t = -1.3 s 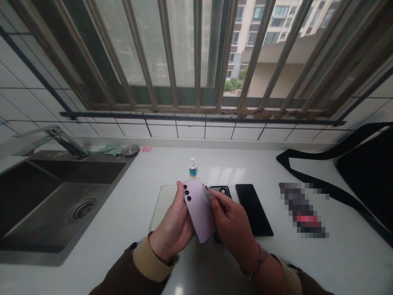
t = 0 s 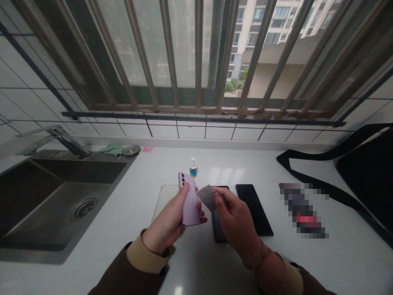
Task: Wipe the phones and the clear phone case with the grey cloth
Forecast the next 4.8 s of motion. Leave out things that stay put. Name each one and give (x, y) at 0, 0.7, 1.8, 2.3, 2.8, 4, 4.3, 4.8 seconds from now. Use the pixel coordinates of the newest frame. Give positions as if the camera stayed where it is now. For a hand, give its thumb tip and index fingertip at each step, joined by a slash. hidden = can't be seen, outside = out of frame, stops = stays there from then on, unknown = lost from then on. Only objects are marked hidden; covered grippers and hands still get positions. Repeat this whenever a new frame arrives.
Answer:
lilac smartphone: (189, 200) (196, 195) (194, 193) (195, 192) (195, 193) (197, 193) (190, 192) (190, 192)
grey cloth: (207, 197) (216, 190) (215, 191) (216, 190) (215, 189) (216, 190) (227, 186) (226, 186)
black-rimmed translucent phone case: (219, 219) (219, 219) (219, 219) (219, 219) (219, 219) (219, 219) (226, 216) (218, 204)
left hand: (188, 183)/(200, 192) (200, 203)/(190, 193) (204, 197)/(194, 197) (201, 199)/(189, 199) (202, 199)/(189, 199) (205, 198)/(190, 192) (215, 201)/(209, 203) (207, 192)/(207, 195)
right hand: (215, 195)/(208, 192) (227, 188)/(219, 184) (224, 188)/(217, 186) (225, 187)/(218, 184) (225, 186)/(218, 184) (227, 186)/(220, 183) (238, 182)/(231, 179) (237, 181)/(230, 179)

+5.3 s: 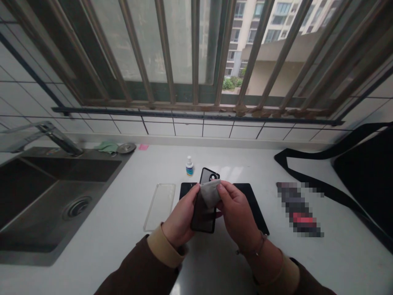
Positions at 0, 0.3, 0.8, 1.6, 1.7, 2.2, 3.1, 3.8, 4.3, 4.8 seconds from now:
grey cloth: (211, 193) (226, 178) (189, 209) (205, 187) (194, 199) (209, 181) (200, 195) (200, 192) (190, 213) (201, 201)
black-rimmed translucent phone case: (206, 205) (205, 203) (194, 192) (204, 204) (195, 192) (208, 209) (205, 203) (201, 197) (186, 190) (196, 197)
left hand: (201, 185)/(216, 186) (200, 184)/(216, 185) (187, 181)/(205, 183) (198, 182)/(207, 178) (186, 178)/(202, 178) (206, 188)/(212, 183) (196, 183)/(202, 176) (195, 182)/(195, 170) (178, 176)/(183, 170) unknown
right hand: (218, 185)/(210, 184) (230, 178)/(225, 175) (197, 216)/(187, 217) (213, 196)/(203, 192) (205, 206)/(194, 204) (214, 197)/(203, 191) (209, 202)/(197, 197) (210, 199)/(199, 196) (199, 215)/(192, 216) (207, 197)/(204, 200)

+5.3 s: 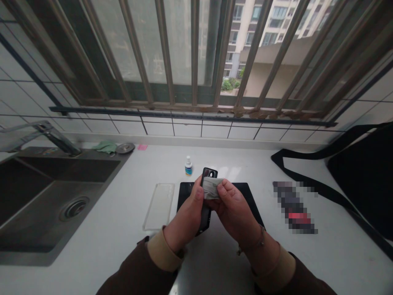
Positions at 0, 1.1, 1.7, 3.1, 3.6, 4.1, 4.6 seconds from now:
grey cloth: (212, 188) (221, 174) (221, 174) (193, 217) (214, 187) (206, 183) (203, 186)
black-rimmed translucent phone case: (207, 202) (209, 219) (202, 202) (182, 190) (197, 198) (207, 221) (203, 225)
left hand: (199, 187)/(208, 173) (216, 198)/(218, 203) (206, 188)/(207, 189) (164, 179)/(186, 176) (198, 180)/(193, 177) (195, 180)/(212, 184) (193, 182)/(216, 189)
right hand: (218, 183)/(212, 184) (226, 176)/(223, 176) (226, 177)/(224, 176) (196, 214)/(190, 217) (220, 180)/(215, 183) (215, 192)/(206, 185) (213, 194)/(202, 187)

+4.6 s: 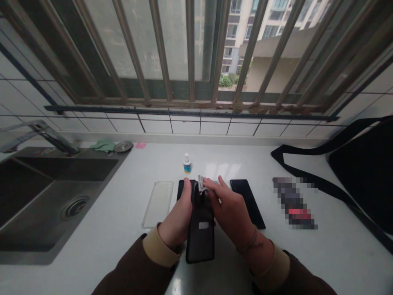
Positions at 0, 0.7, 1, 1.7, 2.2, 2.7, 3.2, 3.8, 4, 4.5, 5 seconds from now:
grey cloth: (201, 184) (191, 206) (179, 220) (177, 220) (193, 194) (207, 184) (215, 182) (210, 181) (205, 184) (217, 174) (211, 175)
black-rimmed translucent phone case: (201, 223) (196, 215) (173, 194) (170, 191) (175, 194) (197, 201) (204, 220) (195, 230) (190, 232) (205, 210) (206, 213)
left hand: (192, 180)/(214, 187) (178, 176)/(202, 178) (143, 176)/(172, 172) (134, 183)/(164, 171) (139, 180)/(167, 165) (179, 171)/(191, 173) (200, 180)/(204, 196) (206, 185)/(210, 197) (204, 185)/(205, 200) (205, 183)/(220, 196) (211, 188)/(220, 199)
right hand: (211, 191)/(200, 184) (197, 215)/(186, 216) (192, 226)/(179, 232) (189, 229)/(175, 235) (203, 203)/(192, 192) (209, 191)/(204, 180) (217, 184)/(212, 177) (217, 184)/(210, 183) (214, 189)/(206, 187) (222, 180)/(216, 178) (224, 181)/(214, 176)

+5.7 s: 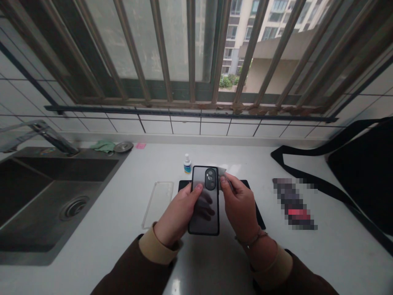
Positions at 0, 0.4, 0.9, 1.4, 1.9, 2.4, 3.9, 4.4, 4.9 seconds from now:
grey cloth: (222, 174) (206, 186) (207, 178) (212, 187) (215, 185) (242, 172) (233, 174) (216, 173) (196, 202)
black-rimmed translucent phone case: (204, 201) (189, 187) (197, 193) (206, 203) (216, 204) (216, 201) (221, 223) stops
black smartphone: (257, 211) (257, 211) (257, 211) (257, 211) (257, 211) (244, 205) (231, 205) (211, 202) (195, 186)
left hand: (206, 184)/(208, 192) (186, 175)/(188, 173) (194, 177)/(196, 179) (205, 189)/(207, 190) (220, 233)/(218, 208) (218, 231)/(218, 211) (242, 216)/(236, 190) (205, 185)/(222, 186) (192, 179)/(216, 184)
right hand: (223, 179)/(218, 175) (206, 189)/(199, 187) (214, 184)/(208, 180) (216, 181)/(212, 183) (220, 183)/(217, 185) (247, 170)/(243, 173) (239, 167)/(235, 173) (220, 183)/(212, 178) (204, 208)/(191, 211)

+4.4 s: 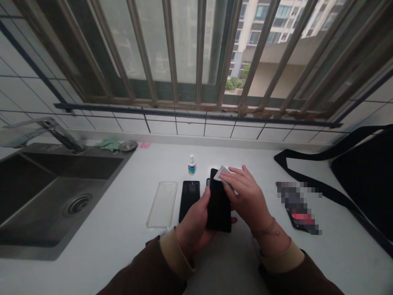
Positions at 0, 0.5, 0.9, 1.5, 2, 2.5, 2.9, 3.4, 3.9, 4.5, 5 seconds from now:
grey cloth: (221, 175) (201, 202) (214, 180) (214, 181) (208, 184) (203, 194) (213, 183) (217, 179) (195, 210) (195, 210) (205, 187)
black smartphone: (219, 202) (204, 186) (217, 202) (218, 204) (218, 204) (208, 189) (215, 198) (219, 201) (197, 187) (198, 185) (202, 185)
left hand: (210, 186)/(226, 187) (196, 180)/(220, 185) (208, 184)/(223, 183) (206, 184)/(221, 184) (203, 181)/(219, 183) (193, 177)/(217, 183) (201, 179)/(216, 182) (206, 182)/(223, 189) (182, 177)/(206, 178) (181, 176)/(206, 177) (189, 175)/(199, 172)
right hand: (225, 184)/(217, 179) (210, 208)/(197, 211) (221, 190)/(211, 185) (220, 190)/(211, 186) (217, 193)/(208, 189) (212, 200)/(201, 197) (219, 192)/(209, 187) (223, 186)/(213, 182) (204, 217)/(193, 218) (203, 219)/(193, 217) (215, 197)/(206, 190)

